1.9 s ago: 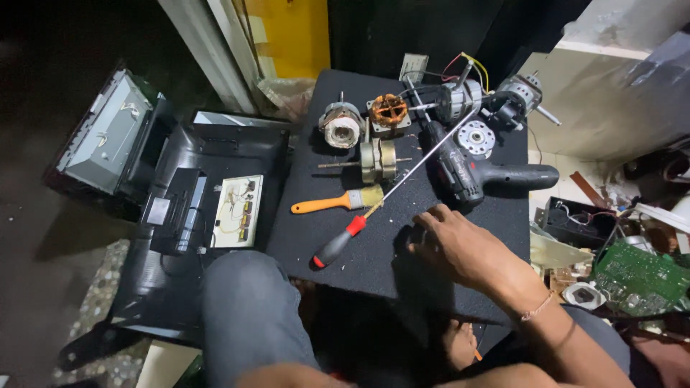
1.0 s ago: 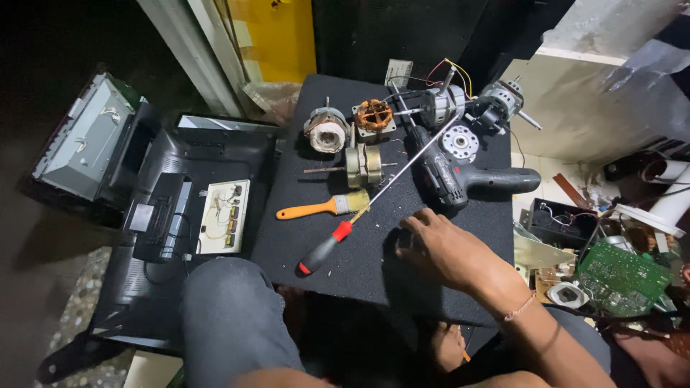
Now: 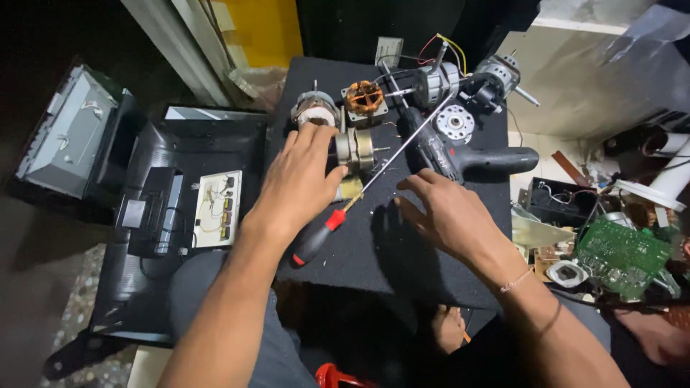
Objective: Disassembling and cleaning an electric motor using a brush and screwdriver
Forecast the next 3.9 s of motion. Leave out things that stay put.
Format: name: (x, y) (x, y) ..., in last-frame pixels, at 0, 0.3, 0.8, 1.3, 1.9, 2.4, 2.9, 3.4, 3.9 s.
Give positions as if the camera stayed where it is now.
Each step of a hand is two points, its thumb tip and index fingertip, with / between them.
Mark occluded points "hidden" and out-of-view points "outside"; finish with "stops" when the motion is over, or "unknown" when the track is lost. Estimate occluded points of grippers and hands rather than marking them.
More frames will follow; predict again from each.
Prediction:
brass-colored metal electric motor: (355, 150) (365, 148) (363, 128) (387, 116) (438, 166) (478, 151) (484, 149) (467, 155) (457, 148)
left hand: (339, 173)/(333, 135) (363, 176)/(362, 121) (368, 156)/(361, 109) (403, 159)/(387, 85) (415, 182)/(445, 126) (421, 174)/(434, 148) (430, 171)/(433, 152) (428, 167)/(425, 146) (416, 160)/(418, 150)
right hand: (402, 205)/(401, 191) (400, 203)/(400, 190) (409, 186)/(408, 177) (441, 136)/(396, 171) (479, 122)/(426, 137) (514, 119)/(471, 125) (523, 115)/(465, 122) (524, 122)/(487, 118) (539, 121)/(471, 108)

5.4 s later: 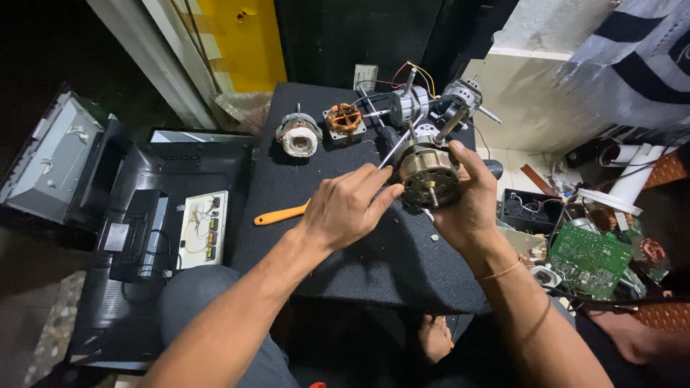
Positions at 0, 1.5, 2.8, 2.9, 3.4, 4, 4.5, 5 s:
brass-colored metal electric motor: (428, 176) (443, 206) (411, 189) (404, 192) (379, 201) (395, 208) (394, 210) (399, 218)
orange-handled paintbrush: (292, 212) (292, 212) (347, 175) (353, 180) (348, 184) (358, 181) (357, 183) (364, 191)
left hand: (399, 187)/(391, 171) (400, 174)/(403, 181) (339, 172)/(340, 167) (347, 177)/(346, 175) (362, 190)/(350, 196) (366, 167)/(358, 179) (364, 165)/(354, 175) (364, 170)/(354, 183)
right hand: (460, 140)/(434, 143) (456, 161)/(416, 175) (423, 155)/(418, 161) (394, 169)/(401, 170) (359, 208)/(363, 171) (393, 203)/(392, 195) (393, 207)/(393, 195) (409, 223)/(412, 215)

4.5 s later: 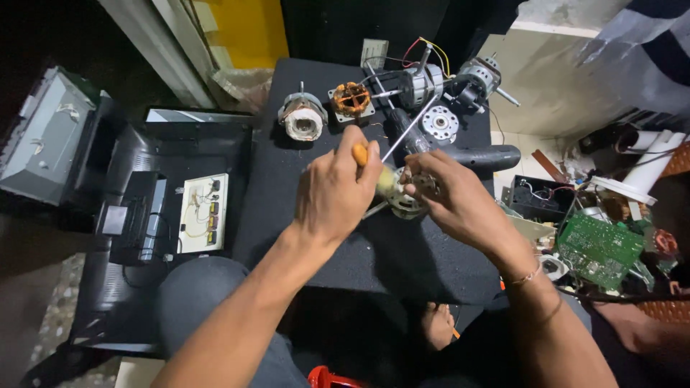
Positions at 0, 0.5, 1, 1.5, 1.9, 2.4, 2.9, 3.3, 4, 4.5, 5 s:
brass-colored metal electric motor: (408, 195) (413, 203) (426, 215) (424, 215) (425, 216) (425, 215) (425, 214) (424, 216) (424, 215) (425, 216) (423, 199)
orange-handled paintbrush: (372, 167) (378, 176) (381, 179) (393, 180) (393, 177) (398, 216) (409, 245) (401, 194) (392, 196) (396, 177) (383, 168)
left hand: (378, 146)/(367, 157) (378, 152)/(366, 166) (384, 166)/(366, 178) (402, 171)/(386, 177) (397, 164)/(383, 176) (407, 210)/(394, 220) (419, 234)/(402, 245) (404, 180)/(397, 193) (404, 186)/(391, 199) (400, 171)/(398, 178) (391, 161)/(380, 172)
right hand: (407, 192)/(407, 179) (424, 210)/(426, 201) (445, 223)/(442, 220) (430, 216)/(444, 198) (431, 215)/(445, 195) (431, 213)/(444, 194) (430, 216)/(444, 196) (429, 215)/(444, 196) (431, 213)/(445, 195) (429, 211)/(446, 195) (409, 223)/(436, 181)

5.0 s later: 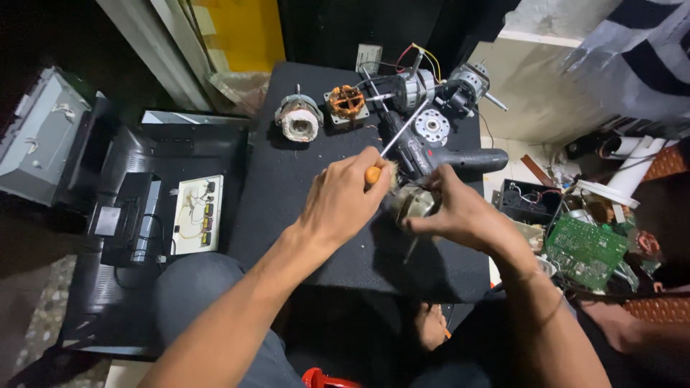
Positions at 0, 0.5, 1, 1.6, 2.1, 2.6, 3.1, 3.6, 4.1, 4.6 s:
brass-colored metal electric motor: (416, 206) (408, 169) (402, 160) (409, 150) (406, 153) (411, 157) (404, 161) (414, 155) stops
orange-handled paintbrush: (378, 174) (386, 150) (371, 146) (385, 118) (385, 123) (401, 139) (394, 128) (386, 127) (386, 142) (381, 128)
left hand: (386, 168)/(375, 179) (392, 159)/(393, 148) (373, 142)/(371, 142) (399, 101)/(382, 119) (399, 113)/(383, 124) (417, 135)/(399, 140) (406, 127)/(401, 132) (397, 122)/(391, 131) (395, 131)/(385, 148) (390, 116)/(374, 132)
right hand: (402, 228)/(429, 188) (395, 196)/(400, 138) (398, 185)/(406, 131) (403, 180)/(414, 122) (392, 181)/(415, 122) (389, 185)/(408, 117) (395, 194)/(409, 123) (402, 184)/(420, 129) (410, 184)/(422, 121) (412, 184)/(424, 124)

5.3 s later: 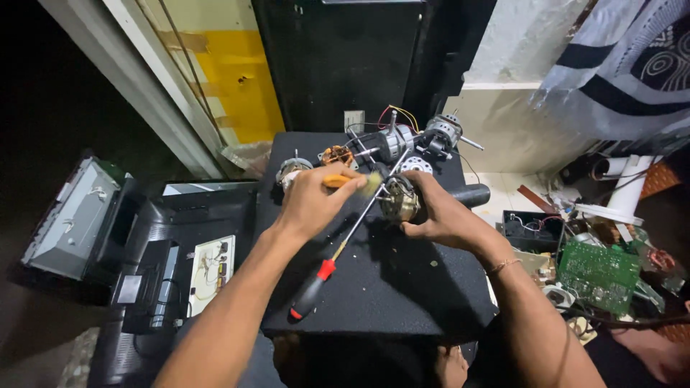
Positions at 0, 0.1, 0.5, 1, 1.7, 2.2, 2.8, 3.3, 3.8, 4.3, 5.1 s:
orange-handled paintbrush: (354, 182) (357, 177) (352, 173) (355, 194) (356, 196) (349, 193) (357, 196) (351, 192) (357, 188) (358, 197) (352, 192)
left hand: (358, 185)/(361, 181) (371, 177)/(374, 172) (363, 169)/(364, 173) (364, 192)/(362, 195) (359, 184)/(359, 196) (352, 181)/(347, 196) (364, 182)/(358, 198) (355, 177)/(355, 188) (365, 181)/(364, 185) (366, 197)/(367, 197) (356, 204)/(361, 188)

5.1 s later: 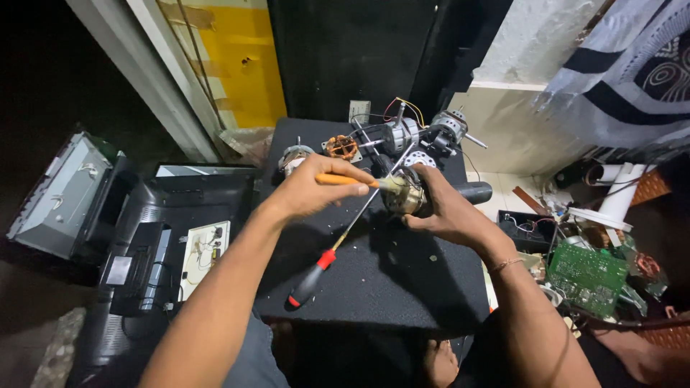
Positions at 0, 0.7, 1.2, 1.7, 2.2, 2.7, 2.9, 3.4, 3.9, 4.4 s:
orange-handled paintbrush: (361, 182) (360, 173) (359, 190) (361, 169) (360, 173) (353, 169) (356, 176) (360, 177) (361, 175) (358, 188)
left hand: (365, 195)/(371, 179) (364, 165)/(368, 160) (356, 173)/(369, 184) (363, 159)/(371, 164) (363, 165)/(365, 171) (355, 161)/(358, 167) (358, 169)/(361, 174) (358, 167)/(364, 173) (361, 165)/(363, 170) (357, 180)/(360, 188)

